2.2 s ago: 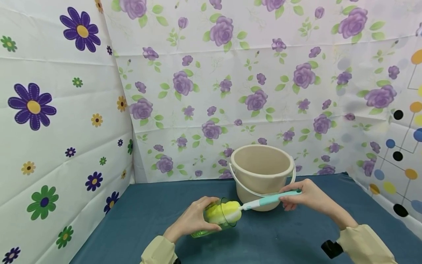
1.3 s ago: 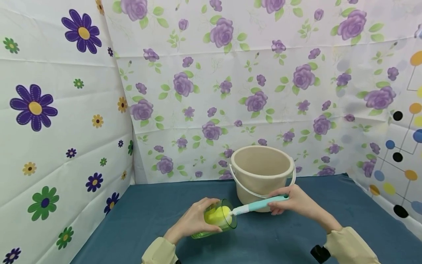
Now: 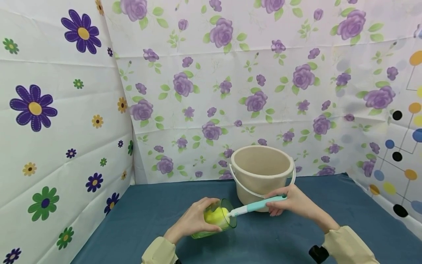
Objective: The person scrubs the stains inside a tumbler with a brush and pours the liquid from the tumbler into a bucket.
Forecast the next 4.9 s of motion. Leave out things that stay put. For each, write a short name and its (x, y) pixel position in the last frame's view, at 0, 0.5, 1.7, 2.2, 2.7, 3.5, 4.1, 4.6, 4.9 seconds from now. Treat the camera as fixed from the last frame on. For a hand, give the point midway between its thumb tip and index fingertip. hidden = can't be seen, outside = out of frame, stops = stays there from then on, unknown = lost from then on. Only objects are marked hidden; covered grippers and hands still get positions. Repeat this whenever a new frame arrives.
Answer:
yellow sponge brush with teal handle: (242, 210) (245, 208) (249, 209) (251, 203) (253, 207) (253, 205) (247, 211) (240, 209) (239, 213)
right hand: (263, 200) (266, 198) (271, 197) (273, 194) (276, 196) (276, 195) (269, 200) (261, 200) (259, 203)

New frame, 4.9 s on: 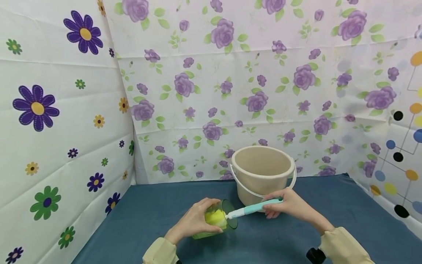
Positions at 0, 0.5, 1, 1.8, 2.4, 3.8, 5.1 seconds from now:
yellow sponge brush with teal handle: (239, 213) (243, 208) (245, 209) (250, 208) (252, 203) (254, 205) (254, 209)
right hand: (260, 203) (263, 199) (266, 198) (271, 196) (274, 193) (275, 195) (277, 201)

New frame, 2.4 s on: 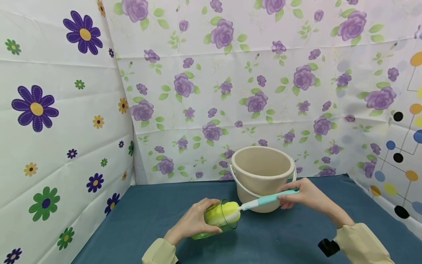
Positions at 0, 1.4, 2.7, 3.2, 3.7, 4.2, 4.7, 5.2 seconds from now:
yellow sponge brush with teal handle: (252, 204) (253, 205) (254, 210) (245, 210) (241, 212) (240, 210) (241, 211) (246, 209)
right hand: (274, 194) (275, 196) (276, 201) (267, 201) (262, 203) (261, 202) (262, 201) (266, 200)

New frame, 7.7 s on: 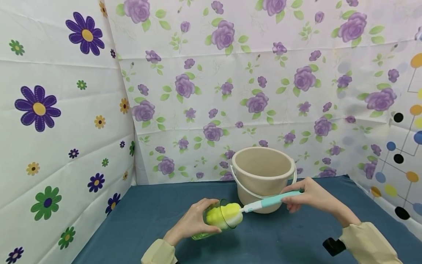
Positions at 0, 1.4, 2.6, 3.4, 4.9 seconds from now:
yellow sponge brush with teal handle: (255, 206) (256, 200) (248, 207) (241, 207) (251, 208)
right hand: (279, 195) (280, 190) (270, 198) (261, 199) (274, 198)

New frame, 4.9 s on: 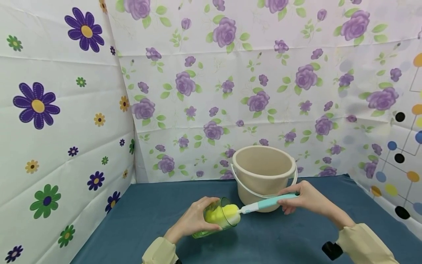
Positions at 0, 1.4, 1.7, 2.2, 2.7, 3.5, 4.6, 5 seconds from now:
yellow sponge brush with teal handle: (252, 208) (255, 200) (258, 199) (260, 205) (259, 198) (263, 204) (290, 203) (296, 212)
right hand: (274, 197) (279, 190) (280, 190) (283, 193) (283, 188) (288, 193) (316, 195) (321, 204)

